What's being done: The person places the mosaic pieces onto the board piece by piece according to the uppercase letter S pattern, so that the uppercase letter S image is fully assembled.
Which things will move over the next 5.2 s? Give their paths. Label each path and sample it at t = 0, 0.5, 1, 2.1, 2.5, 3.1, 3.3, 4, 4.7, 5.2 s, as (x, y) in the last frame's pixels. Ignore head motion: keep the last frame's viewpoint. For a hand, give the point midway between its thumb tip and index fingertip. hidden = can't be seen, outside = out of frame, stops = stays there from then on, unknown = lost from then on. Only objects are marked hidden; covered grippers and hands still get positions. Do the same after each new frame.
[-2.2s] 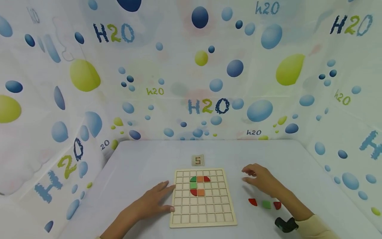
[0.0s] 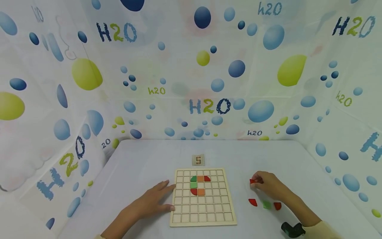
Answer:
red quarter-circle tile: (252, 181) (229, 184) (212, 190) (207, 192) stops
orange square tile: (275, 196) (275, 196) (275, 196) (275, 196) (275, 196) (275, 196) (275, 196) (275, 195) (267, 191) (238, 189)
right hand: (247, 184) (223, 187) (207, 193) (203, 196) (209, 192) (264, 186) (267, 190) (268, 196) (259, 191) (231, 189)

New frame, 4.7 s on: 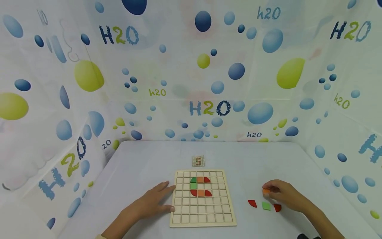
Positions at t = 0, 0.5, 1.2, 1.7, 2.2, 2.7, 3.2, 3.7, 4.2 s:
orange square tile: (266, 192) (238, 189) (211, 199) stops
right hand: (259, 192) (231, 190) (204, 201) (203, 203) (207, 201) (240, 193) (271, 206) stops

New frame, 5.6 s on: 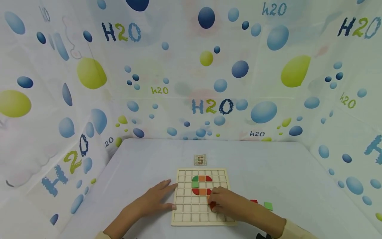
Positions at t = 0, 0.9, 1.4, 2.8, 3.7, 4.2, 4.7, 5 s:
light green square tile: (269, 206) (269, 206) (269, 206) (269, 206) (261, 201) (225, 198) (207, 207) (205, 205)
right hand: (205, 210) (206, 211) (206, 210) (260, 207) (254, 201) (218, 199) (200, 209) (198, 211)

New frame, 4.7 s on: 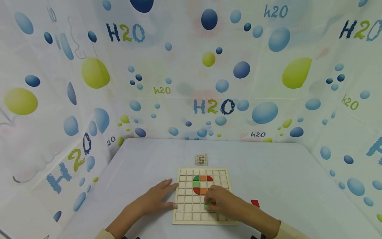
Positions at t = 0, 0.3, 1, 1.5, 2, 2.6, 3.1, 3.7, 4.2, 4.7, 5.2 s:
red quarter-circle tile: (255, 203) (255, 203) (255, 203) (255, 203) (255, 203) (255, 203) (254, 200) (240, 194) (217, 196) (198, 201) (196, 204)
right hand: (201, 208) (199, 210) (198, 211) (199, 211) (225, 196) (248, 202) (247, 203) (233, 198) (209, 199) (191, 205) (190, 210)

